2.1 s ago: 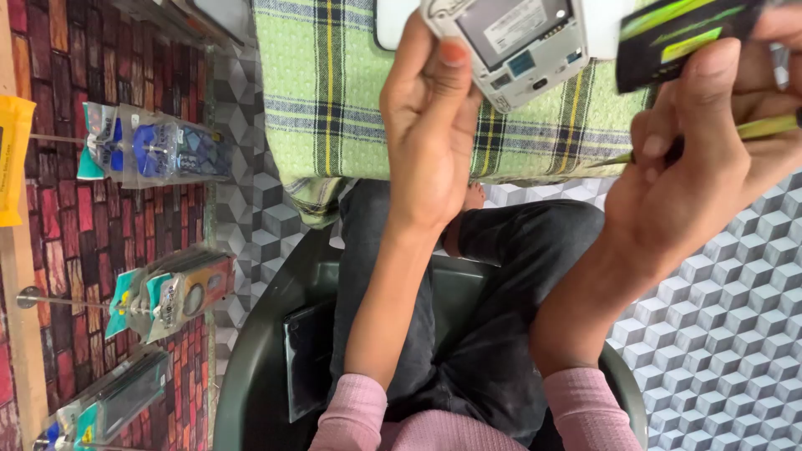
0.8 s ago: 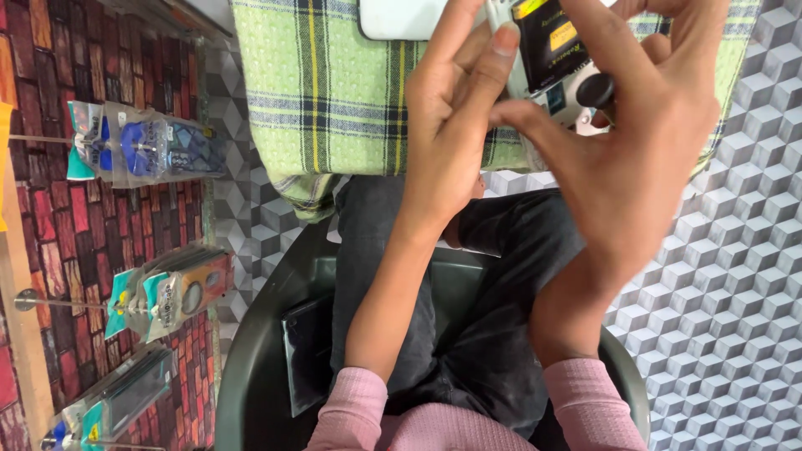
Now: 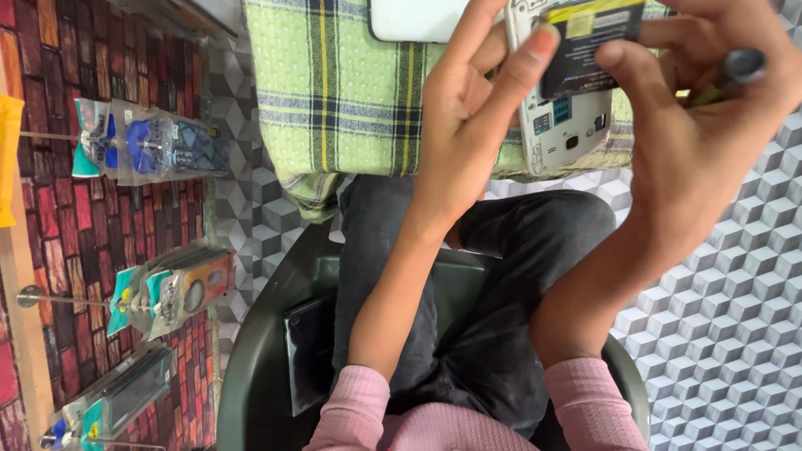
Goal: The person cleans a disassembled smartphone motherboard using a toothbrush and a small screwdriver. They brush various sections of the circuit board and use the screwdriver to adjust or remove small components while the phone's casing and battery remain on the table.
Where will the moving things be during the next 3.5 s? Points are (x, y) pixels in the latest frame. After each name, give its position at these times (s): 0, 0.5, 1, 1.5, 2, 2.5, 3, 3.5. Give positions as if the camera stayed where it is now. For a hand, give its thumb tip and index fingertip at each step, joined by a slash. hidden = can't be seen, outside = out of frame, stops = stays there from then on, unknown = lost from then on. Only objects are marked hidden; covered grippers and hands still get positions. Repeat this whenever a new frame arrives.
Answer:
white smartphone: (561, 85) (570, 85) (576, 83) (587, 92) (490, 189) (329, 260) (339, 248) (328, 258)
black and yellow phone battery: (589, 50) (580, 64) (580, 66) (589, 74) (493, 184) (331, 253) (342, 240) hidden
green and black screwdriver: (724, 80) (722, 79) (706, 101) (727, 104) (789, 131) (706, 155) (633, 176) (473, 240)
left hand: (536, 49)/outside (557, 64)/outside (566, 69)/(536, 2) (587, 101)/(557, 20) (480, 199)/(466, 145) (328, 255)/(310, 227) (337, 241)/(328, 215) (313, 260)/(322, 231)
right hand: (612, 68)/(671, 34) (605, 57)/(620, 41) (598, 97)/(638, 59) (610, 94)/(641, 49) (753, 69)/(677, 79) (692, 100)/(682, 76) (559, 146)/(538, 155) (483, 242)/(446, 221)

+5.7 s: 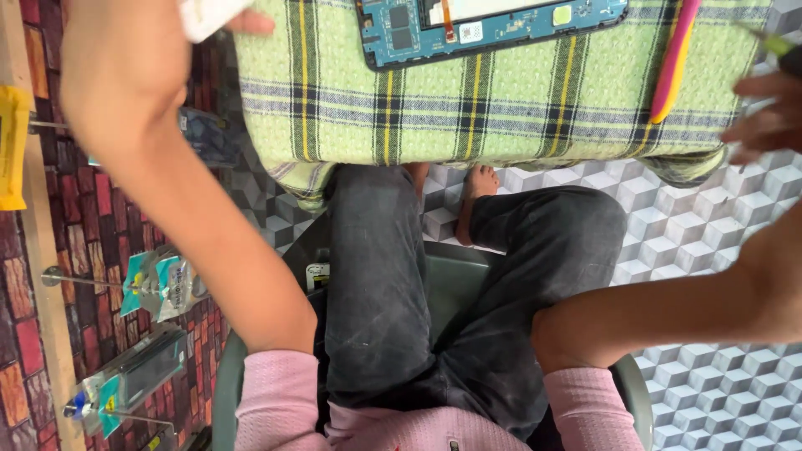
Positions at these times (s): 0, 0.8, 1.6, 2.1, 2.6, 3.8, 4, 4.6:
green and black screwdriver: (784, 53) (669, 50) (677, 57) (732, 32) (789, 6) (757, 8) (758, 10) outside
white tablet back cover: (211, 15) (349, 57) (256, 19) stops
black tablet chassis with battery: (489, 10) (518, 11) (498, 8) outside outside outside outside outside
blue motherboard: (495, 30) (507, 33) (504, 45) (515, 42) (521, 50) (526, 57) (520, 61) (363, 10)
small labelled metal shield: (470, 33) (479, 37) (474, 50) (486, 46) (491, 55) (494, 63) (488, 66) (480, 79)
left hand: outside (293, 42)/(278, 21) (374, 90)/outside (443, 69)/outside (446, 98)/outside (445, 112)/outside (447, 113)/outside (411, 73)/outside
right hand: (720, 126)/(725, 103) (628, 46)/(641, 25) (652, 54)/(648, 31) outside/(759, 1) outside/(761, 18) outside/(782, 37) outside/(785, 41) outside/(782, 34)

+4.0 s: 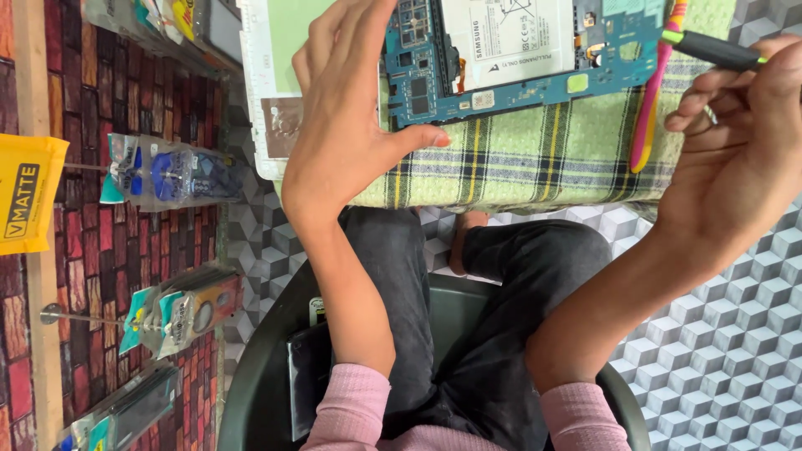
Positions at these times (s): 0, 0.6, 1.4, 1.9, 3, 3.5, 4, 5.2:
green and black screwdriver: (721, 53) (780, 21) (731, 45) (663, 72) (566, 98) (581, 73) (563, 65) (717, 41)
black tablet chassis with battery: (508, 38) (508, 38) (508, 38) (508, 38) (522, 10) outside (504, 4) (504, 4)
blue motherboard: (511, 95) (370, 52) (495, 121) (530, 151) (527, 148) (539, 150) (531, 128) (528, 109)
small labelled metal shield: (482, 99) (476, 110) (467, 126) (507, 156) hidden (525, 157) (518, 131) hidden
left hand: (446, 142)/outside (414, 109)/outside (433, 166)/(388, 52) (481, 210)/(457, 41) (439, 98)/outside (455, 41)/outside (441, 30)/outside (423, 75)/(398, 25)
right hand: (775, 83)/(746, 80) (764, 80)/(741, 75) (723, 77)/(700, 62) (591, 150)/(630, 99) (566, 129)/(554, 115) (566, 117)/(546, 93) (546, 97)/(533, 83) (697, 89)/(681, 64)

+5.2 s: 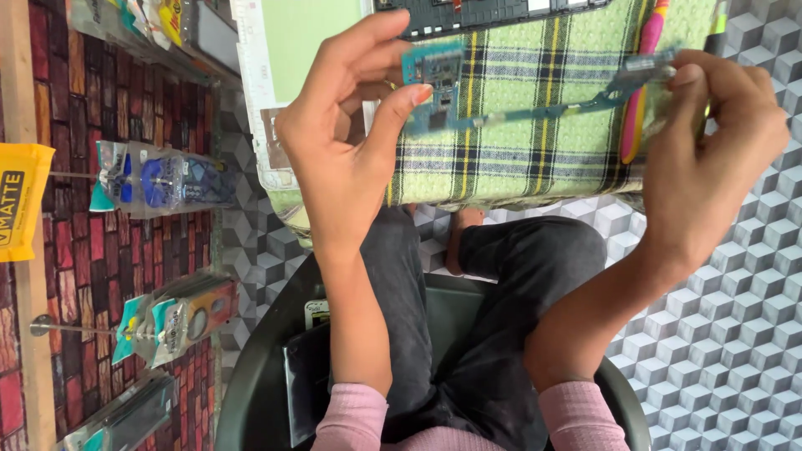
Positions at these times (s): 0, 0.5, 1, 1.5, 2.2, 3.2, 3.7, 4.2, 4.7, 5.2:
green and black screwdriver: (714, 48) (711, 50) (664, 66) (657, 78) stops
blue motherboard: (526, 115) (520, 101) (523, 101) (521, 106) (522, 145) (542, 145) (541, 142) stops
pink and yellow toothbrush: (649, 40) (649, 40) (649, 40) (655, 49) (769, 57) (566, 170) (542, 166) (541, 175) (564, 175) (543, 150)
small labelled metal shield: hidden hidden hidden hidden (500, 151) (517, 147) stops
left hand: (422, 82)/(398, 32) (383, 171)/(435, 115) (444, 213)/(443, 83) (453, 179)/(444, 85) (433, 92)/(427, 37) (455, 204)/(427, 86) (448, 195)/(422, 67) (446, 193)/(423, 63) (449, 197)/(418, 52) (461, 187)/(422, 53)
right hand: (695, 95)/(678, 70) (694, 100)/(669, 70) (673, 119)/(658, 78) (649, 101)/(656, 89) (772, 107)/(754, 90) (592, 175)/(585, 150) (562, 171)/(551, 146) (567, 182)/(557, 161) (587, 179)/(580, 157) (565, 157)/(565, 131)

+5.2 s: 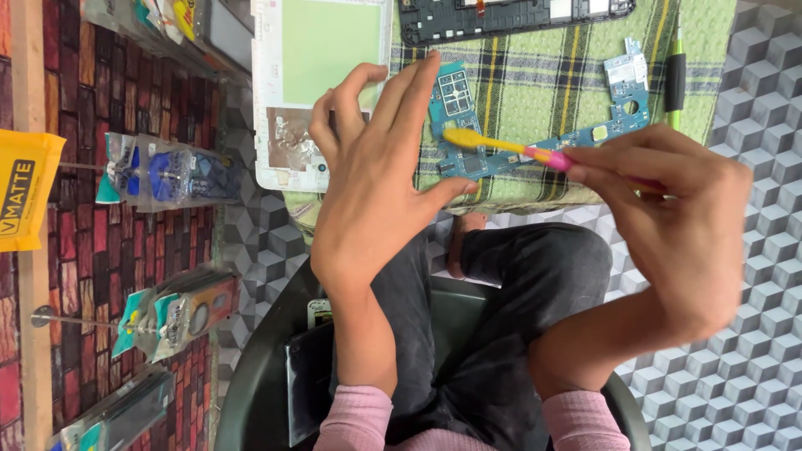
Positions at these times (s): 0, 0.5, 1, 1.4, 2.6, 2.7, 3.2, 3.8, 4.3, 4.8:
blue motherboard: (551, 145) (511, 158) (496, 163) (543, 146) (546, 146) (544, 145) (542, 144) (540, 149) (546, 150) (549, 146)
pink and yellow toothbrush: (555, 160) (519, 129) (499, 129) (509, 150) (515, 179) (517, 171) (514, 149) (554, 155) (619, 182) (624, 185)
left hand: (468, 193)/(433, 58) (471, 189)/(418, 36) (470, 188)/(418, 74) (470, 191)/(421, 82) (464, 186)/(426, 90) (464, 187)/(423, 92) (463, 185)/(421, 86) (465, 190)/(425, 92) stops
right hand: (575, 165)/(576, 139) (535, 136)/(538, 113) (516, 150)/(520, 127) (520, 168)/(527, 148) (523, 203)/(529, 185) (527, 194)/(533, 172) (528, 161)/(529, 140) (565, 164)/(572, 142) (636, 195)/(637, 174) (647, 201)/(646, 174)

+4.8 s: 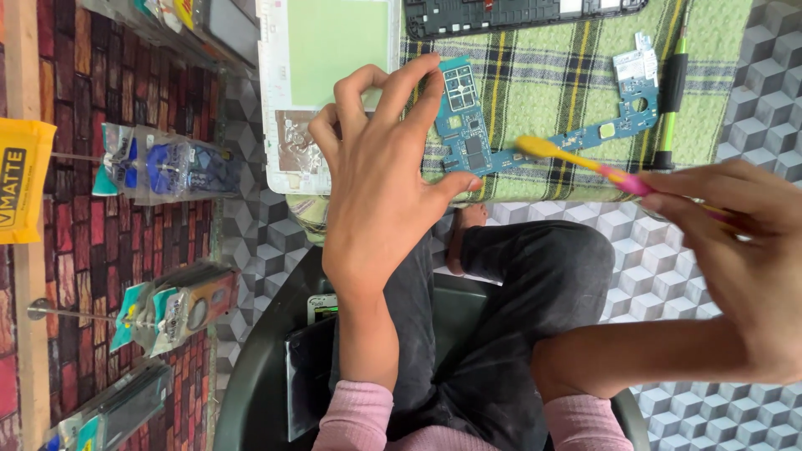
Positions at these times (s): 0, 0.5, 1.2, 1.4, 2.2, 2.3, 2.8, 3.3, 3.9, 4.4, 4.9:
green and black screwdriver: (673, 88) (673, 88) (617, 183) (600, 166) (602, 166) (602, 166) (602, 166) (597, 170) (706, 75) (670, 96) (676, 86)
blue motherboard: (558, 143) (555, 146) (540, 150) (546, 152) (541, 151) (540, 153) (540, 152) (542, 157) stops
pink and yellow toothbrush: (632, 184) (746, 105) (657, 175) (638, 151) (640, 143) (637, 144) (637, 140) (640, 146) (739, 73) (788, 80) (708, 95)
left hand: (471, 188)/(437, 89) (471, 191)/(436, 89) (478, 177)/(498, 143) (496, 187)/(511, 157) (487, 196)/(515, 152) (483, 183)/(514, 147) (481, 184)/(508, 150) (482, 179)/(511, 156) (519, 169)/(510, 157) (525, 179)/(515, 158) (505, 124)/(507, 115)
right hand: (654, 201)/(655, 173) (684, 140)/(672, 142) (629, 194)/(635, 168) (623, 169)/(626, 154) (629, 164)/(634, 146) (629, 166)/(631, 151) (626, 166)/(628, 149) (625, 171)/(629, 155) (723, 114)/(724, 112) (772, 131)/(780, 107) (678, 140)/(690, 129)

